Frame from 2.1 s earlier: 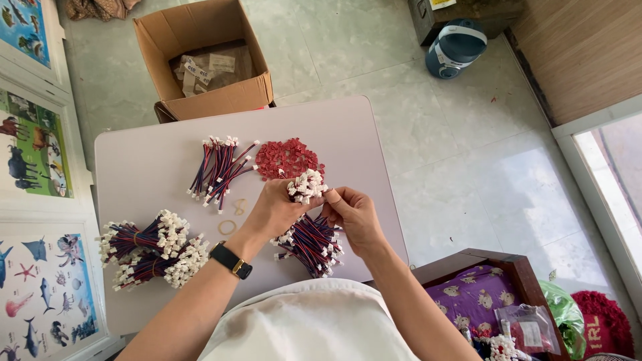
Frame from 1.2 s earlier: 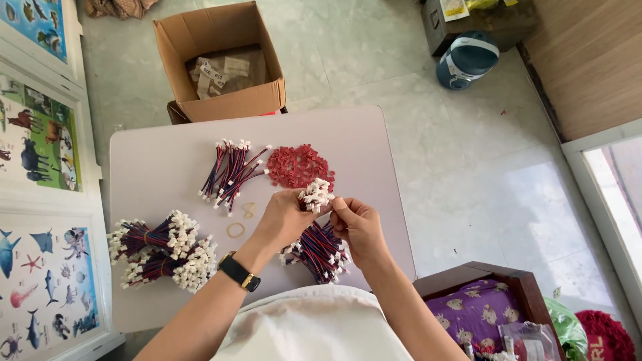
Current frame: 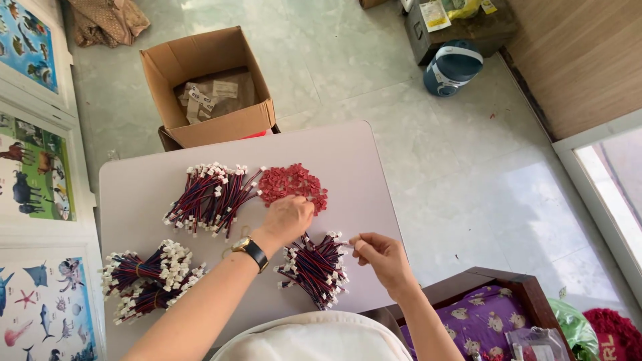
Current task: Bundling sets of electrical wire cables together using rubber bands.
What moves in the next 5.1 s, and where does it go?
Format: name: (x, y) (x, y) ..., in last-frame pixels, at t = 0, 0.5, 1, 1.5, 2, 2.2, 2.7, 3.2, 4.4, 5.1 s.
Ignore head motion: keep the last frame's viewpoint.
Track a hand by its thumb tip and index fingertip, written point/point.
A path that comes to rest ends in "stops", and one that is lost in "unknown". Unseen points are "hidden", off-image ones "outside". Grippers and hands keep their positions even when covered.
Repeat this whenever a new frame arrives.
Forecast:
small bunch of red-and-blue wires with white connectors: hidden (324, 232) (329, 229) (333, 229) (314, 222) (289, 208) (319, 229) (302, 204) (310, 236) (307, 236)
left hand: (309, 210)/(304, 218) (303, 215)/(310, 206) (329, 233)/(335, 228) (333, 230)/(339, 224) (327, 220)/(327, 220) (300, 210)/(298, 212) (333, 234)/(337, 227) (301, 211)/(298, 207) (317, 245)/(325, 234) (320, 240)/(320, 243)
right hand: (357, 243)/(349, 244) (337, 226)/(332, 225) (340, 224)/(335, 227) (344, 224)/(336, 230) (334, 229)/(331, 234) (322, 287)/(328, 274) (339, 228)/(334, 231) (331, 283)/(336, 281) (336, 237)/(328, 239) (330, 235)/(323, 236)

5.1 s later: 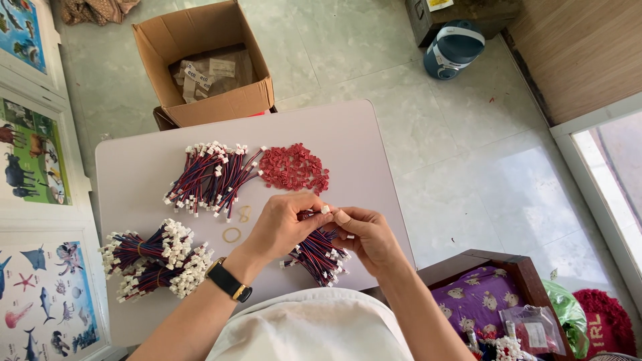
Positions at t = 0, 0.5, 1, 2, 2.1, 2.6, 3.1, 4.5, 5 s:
small bunch of red-and-blue wires with white connectors: (315, 212) (316, 227) (320, 188) (321, 197) (318, 192) (321, 206) (312, 202) (312, 203) (298, 177)
left hand: (328, 215)/(328, 219) (329, 233)/(327, 234) (320, 197)/(313, 195) (316, 202)/(315, 198) (317, 201)/(316, 195) (332, 211)/(335, 207) (319, 209)/(326, 203) (329, 211)/(320, 213) (303, 185)/(301, 185)
right hand: (337, 213)/(329, 214) (331, 227)/(327, 229) (350, 257)/(352, 254) (344, 214)/(340, 220) (344, 212)/(339, 218) (339, 206)/(335, 210) (333, 209)/(328, 208) (335, 199)/(329, 206) (344, 254)/(345, 250)

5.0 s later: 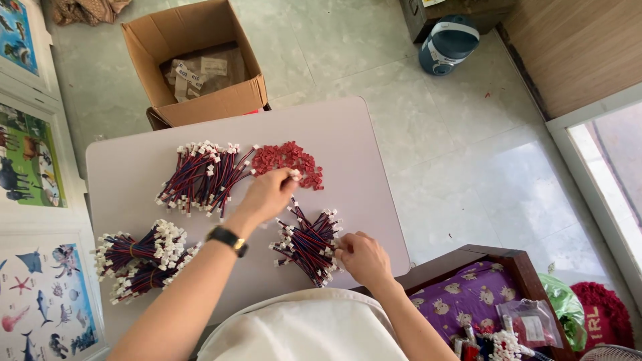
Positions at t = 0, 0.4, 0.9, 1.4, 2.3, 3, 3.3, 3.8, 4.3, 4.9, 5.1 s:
small bunch of red-and-blue wires with white connectors: (291, 178) (301, 171) (310, 192) (300, 202) (299, 205) (305, 209) (313, 211) (318, 195) (306, 185) (304, 199) (306, 210)
left hand: (296, 185)/(295, 185) (308, 184)/(305, 179) (329, 198)/(323, 206) (322, 208)/(326, 202) (311, 212)/(320, 206) (325, 212)/(326, 209) (324, 212)/(330, 208) (313, 200)/(315, 193) (312, 192)/(311, 184) (320, 215)/(319, 207) (318, 217)/(322, 209)
right hand: (340, 253)/(341, 250) (338, 243)/(339, 233) (331, 201)/(327, 203) (329, 202)/(322, 205) (326, 203)/(323, 207) (334, 203)/(328, 209) (332, 202)/(328, 211) (344, 253)/(341, 244) (339, 262)/(337, 254) (334, 220)/(336, 215) (331, 213)/(340, 202)

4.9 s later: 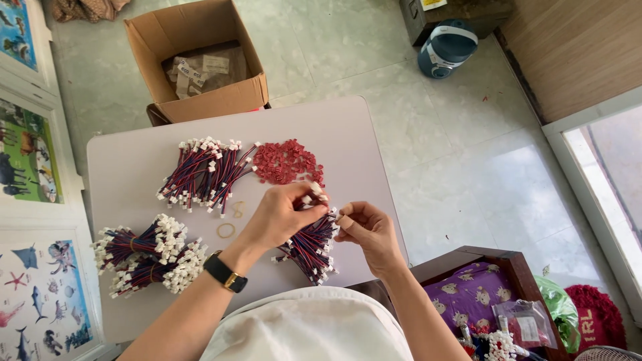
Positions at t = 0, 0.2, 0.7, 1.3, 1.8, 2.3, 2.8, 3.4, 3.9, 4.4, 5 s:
small bunch of red-and-blue wires with white connectors: (311, 197) (314, 207) (311, 205) (303, 178) (320, 186) (314, 180) (308, 177) (319, 183) (311, 185) (309, 193) (295, 194)
left hand: (327, 212)/(326, 204) (325, 213)/(329, 206) (330, 213)/(326, 213) (303, 187)/(304, 188) (314, 193)/(311, 189) (314, 188)/(311, 180) (308, 186)/(308, 177) (323, 191)/(327, 188) (328, 196)/(326, 196) (319, 205)/(320, 202) (301, 200)/(303, 201)
right hand: (339, 218)/(342, 213) (337, 211)/(346, 200) (336, 203)/(332, 209) (332, 251)/(333, 246) (334, 227)/(333, 224) (341, 215)/(338, 219) (337, 203)/(332, 208) (332, 193)/(326, 199) (337, 203)/(333, 193) (331, 196)/(328, 202) (322, 229)/(326, 227)

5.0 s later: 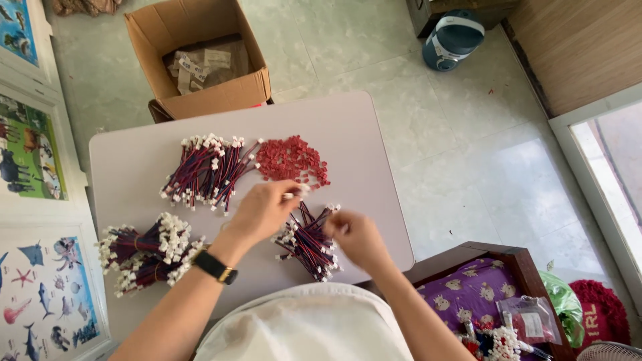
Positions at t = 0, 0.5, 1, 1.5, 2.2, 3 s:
small bunch of red-and-blue wires with white connectors: (296, 192) (321, 182) (322, 185) (316, 200) (318, 203) (324, 198)
left hand: (303, 198)/(304, 199) (316, 191)/(314, 182) (342, 189)/(332, 204) (325, 210)/(330, 204) (318, 211)/(330, 202) (338, 206)/(331, 208)
right hand: (323, 227)/(328, 225) (339, 244)/(336, 236) (342, 194)/(336, 197) (339, 203)/(341, 185) (339, 200)/(335, 207) (348, 194)/(340, 202)

